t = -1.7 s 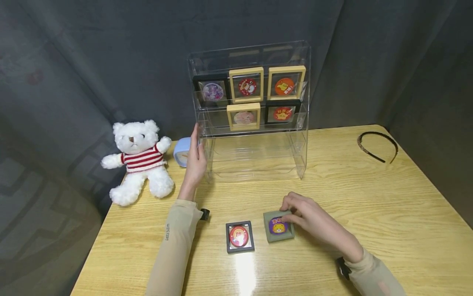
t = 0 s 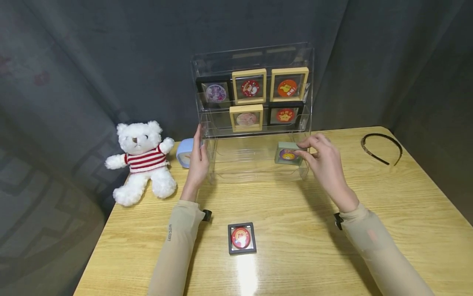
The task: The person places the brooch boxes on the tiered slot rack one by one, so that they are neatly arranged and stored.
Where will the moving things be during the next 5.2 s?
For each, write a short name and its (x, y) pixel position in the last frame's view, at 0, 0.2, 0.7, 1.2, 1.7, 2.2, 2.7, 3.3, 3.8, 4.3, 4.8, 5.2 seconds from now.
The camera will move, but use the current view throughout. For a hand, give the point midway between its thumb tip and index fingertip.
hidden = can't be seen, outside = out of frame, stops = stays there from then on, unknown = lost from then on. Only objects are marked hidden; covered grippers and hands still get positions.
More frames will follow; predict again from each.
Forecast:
green brooch box with purple badge: (289, 154) (289, 148) (289, 135) (288, 136) (286, 142) (285, 145) stops
right hand: (301, 151) (301, 144) (302, 131) (300, 132) (296, 137) (295, 140) (295, 138) (295, 138) (292, 143) (285, 152) (262, 178) (253, 204)

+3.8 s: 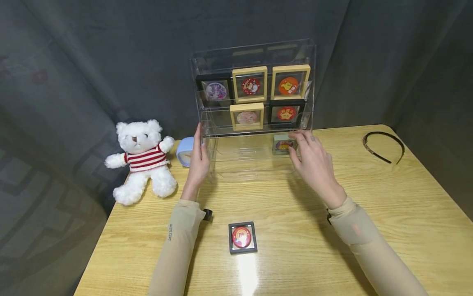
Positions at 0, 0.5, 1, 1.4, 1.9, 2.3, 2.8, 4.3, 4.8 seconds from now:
black brooch box with red badge: (242, 238) (242, 238) (242, 238) (242, 238) (242, 238) (241, 238) (242, 237) (247, 230) (250, 220)
right hand: (293, 141) (286, 151) (263, 177) (254, 204) (250, 226) (250, 236) (251, 242) (254, 224) (256, 215)

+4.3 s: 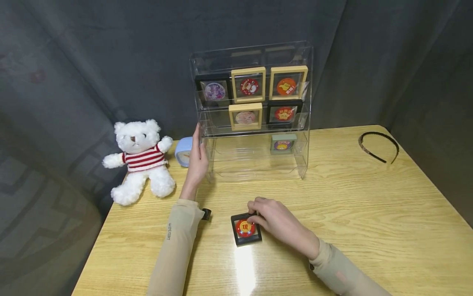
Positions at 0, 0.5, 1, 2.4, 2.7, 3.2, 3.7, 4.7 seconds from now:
black brooch box with red badge: (246, 229) (249, 219) (251, 200) (257, 162) (258, 153) (260, 144) (257, 142) (254, 146)
right hand: (253, 223) (255, 214) (259, 200) (268, 159) (270, 151) (273, 141) (269, 140) (262, 140)

